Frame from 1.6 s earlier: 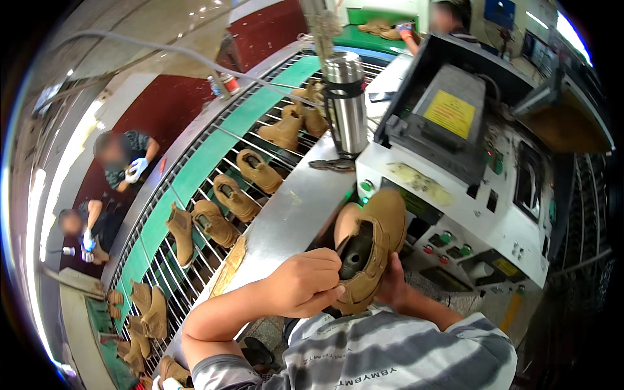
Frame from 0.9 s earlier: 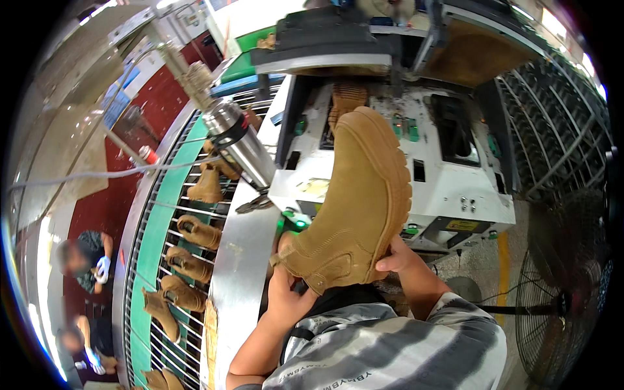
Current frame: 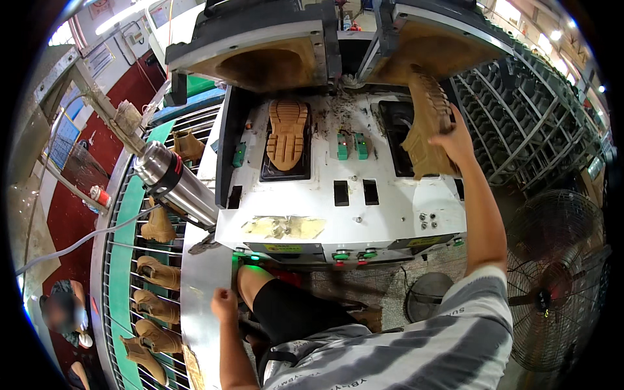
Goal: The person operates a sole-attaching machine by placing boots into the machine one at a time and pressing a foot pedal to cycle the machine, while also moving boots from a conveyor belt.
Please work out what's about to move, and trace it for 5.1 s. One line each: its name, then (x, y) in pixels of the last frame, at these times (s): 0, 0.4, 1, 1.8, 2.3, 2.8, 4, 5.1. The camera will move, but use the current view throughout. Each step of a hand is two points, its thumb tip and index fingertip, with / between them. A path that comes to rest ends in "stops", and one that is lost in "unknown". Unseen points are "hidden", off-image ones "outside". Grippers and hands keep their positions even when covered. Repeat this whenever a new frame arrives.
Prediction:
tan suede boot: (429, 127) (405, 126) (399, 123) (400, 127) (403, 129) (406, 128) (408, 152) hidden
tan suede boot: (287, 135) (287, 135) (287, 135) (287, 135) (287, 135) (287, 135) (282, 134) (222, 253)
left hand: (229, 290)/(228, 293) (219, 299)/(220, 306) (218, 302)/(221, 308) (219, 302)/(223, 308) (219, 302)/(222, 308) (236, 286)/(242, 292) (224, 314)/(228, 315) (216, 342)/(203, 321)
right hand: (432, 142)/(450, 106) (403, 129)/(421, 102) (404, 132)/(423, 104) (407, 143)/(415, 125) (410, 142)/(418, 127) (407, 141)/(419, 131) (288, 151)/(300, 133) (230, 302)/(220, 273)

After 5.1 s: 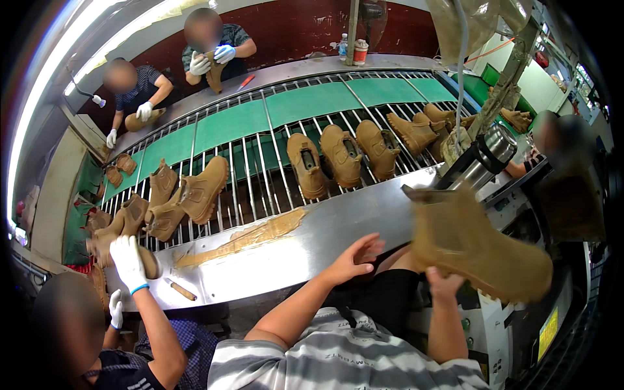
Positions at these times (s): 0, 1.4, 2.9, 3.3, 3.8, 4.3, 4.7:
tan suede boot: (473, 246) (251, 191) (259, 189) stops
tan suede boot: (205, 188) (205, 188) (216, 189) (212, 217) (321, 279) (458, 279) (522, 257)
left hand: (368, 265)/(373, 239) (237, 196)/(231, 191) (206, 189)/(197, 191) (193, 206)/(193, 220) (289, 287)/(293, 296) (408, 291)/(416, 281) (387, 259)/(385, 259)
right hand: (431, 269)/(451, 248) (393, 279)/(394, 280) (392, 277)/(394, 278) (377, 282)/(379, 273) (335, 282)/(330, 255) (461, 303)/(463, 278) (526, 263)/(543, 259)

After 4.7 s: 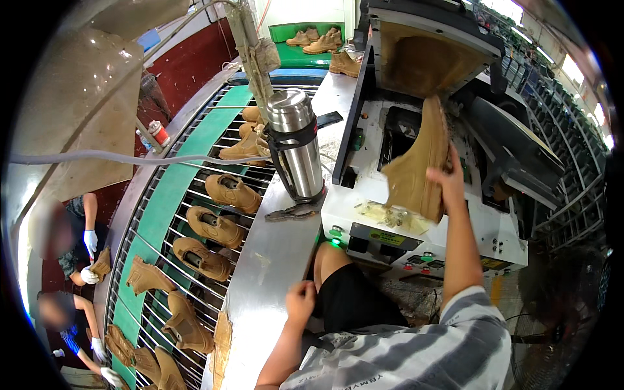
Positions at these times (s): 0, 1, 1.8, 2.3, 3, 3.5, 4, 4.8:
tan suede boot: hidden (498, 168) (498, 168) (498, 168) (516, 169) (442, 244) (207, 372) (195, 306)
tan suede boot: (421, 166) (405, 134) (406, 133) (403, 134) hidden hidden hidden hidden
left hand: (310, 284)/(310, 284) (277, 302)/(278, 303) (275, 299)/(276, 301) (327, 242)/(331, 235) (293, 302)/(301, 297) (361, 312)/(343, 273) outside/(212, 383) (195, 333)/(183, 341)
right hand: (428, 171)/(445, 143) (397, 133)/(416, 122) (393, 146)/(404, 132) (482, 202)/(492, 190) (504, 199)/(524, 190) (420, 274)/(421, 246) (297, 359)/(284, 351) (338, 299)/(338, 298)

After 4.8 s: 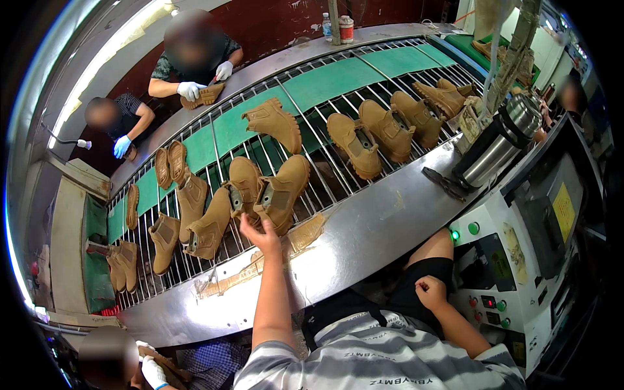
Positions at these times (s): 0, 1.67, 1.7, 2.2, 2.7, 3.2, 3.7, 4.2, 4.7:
tan suede boot: (285, 192) (308, 172) (308, 172) (297, 144) (324, 150) stops
tan suede boot: (274, 123) (265, 117) (264, 116) (259, 156) (339, 252) (507, 311) (536, 346) (580, 319) (573, 292)
left hand: (264, 216)/(243, 214) (291, 132)/(265, 127) (288, 130)/(264, 125) (256, 204)/(254, 189) (283, 283)/(293, 231) (419, 322)/(424, 318) (478, 361)/(507, 338) (448, 319)/(448, 313) (451, 307)/(450, 306)
right hand: (418, 286)/(418, 285) (308, 203)/(324, 187) (308, 202)/(324, 186) (305, 172)/(315, 144) (353, 235)/(300, 220) (509, 315)/(496, 273) (523, 353)/(515, 327) unknown

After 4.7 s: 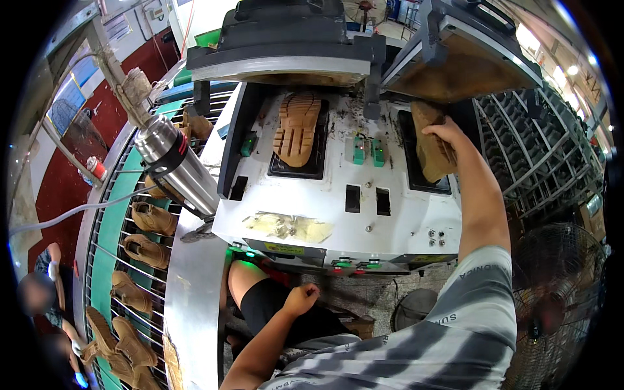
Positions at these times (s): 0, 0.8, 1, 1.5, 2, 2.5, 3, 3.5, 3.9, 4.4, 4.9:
tan suede boot: (297, 129) (297, 129) (297, 129) (297, 129) (303, 124) (333, 128) (206, 273) (146, 381) (140, 362) stops
tan suede boot: (100, 330) (100, 330) (100, 330) (100, 330) (100, 330) (100, 330) (100, 330) (100, 330) (100, 330) (100, 315) (98, 322)
left hand: (317, 293)/(317, 291) (321, 286)/(321, 285) (347, 297)/(345, 294) (313, 283)/(315, 281) (204, 321)/(205, 322) (201, 315)/(202, 316) (179, 363)/(161, 325) outside (137, 365)/(125, 373) (115, 325)/(97, 313) (99, 323)/(91, 324)
right hand: (426, 130)/(437, 116) (445, 176)/(450, 165) (481, 249)/(477, 250) (393, 265)/(398, 267) (284, 132)/(312, 110) (320, 156)/(352, 131) (217, 326)/(203, 303) (217, 330)/(211, 318) (243, 292)/(243, 286) (252, 274)/(253, 275) (243, 280)/(247, 280)

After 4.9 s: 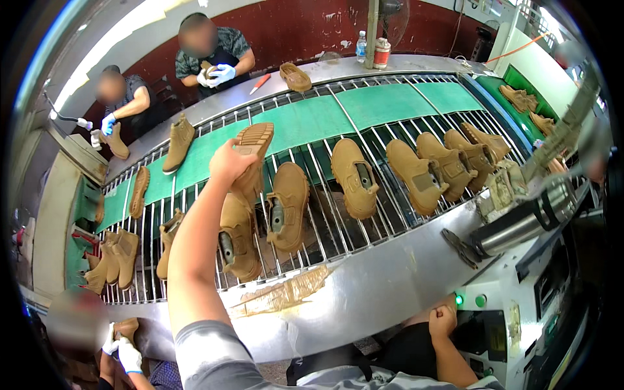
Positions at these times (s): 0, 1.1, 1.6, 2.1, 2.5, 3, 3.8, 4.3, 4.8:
tan suede boot: (251, 156) (484, 340) (481, 343) (452, 351) (462, 355) (553, 302) (556, 280) stops
left hand: (251, 158)/(234, 142) (434, 351)/(437, 342) (431, 364)/(443, 342) (403, 386)/(421, 361) outside/(436, 358) (410, 345)/(420, 345) (360, 310)/(364, 309) (363, 307)/(366, 306) (361, 305)/(364, 305)
right hand: (434, 310)/(438, 315) (490, 345)/(486, 317) (484, 363)/(505, 315) (461, 357)/(469, 316) (469, 358)/(467, 327) (563, 303)/(569, 294) (556, 274)/(565, 278) (548, 288)/(561, 278) (547, 287)/(560, 280)

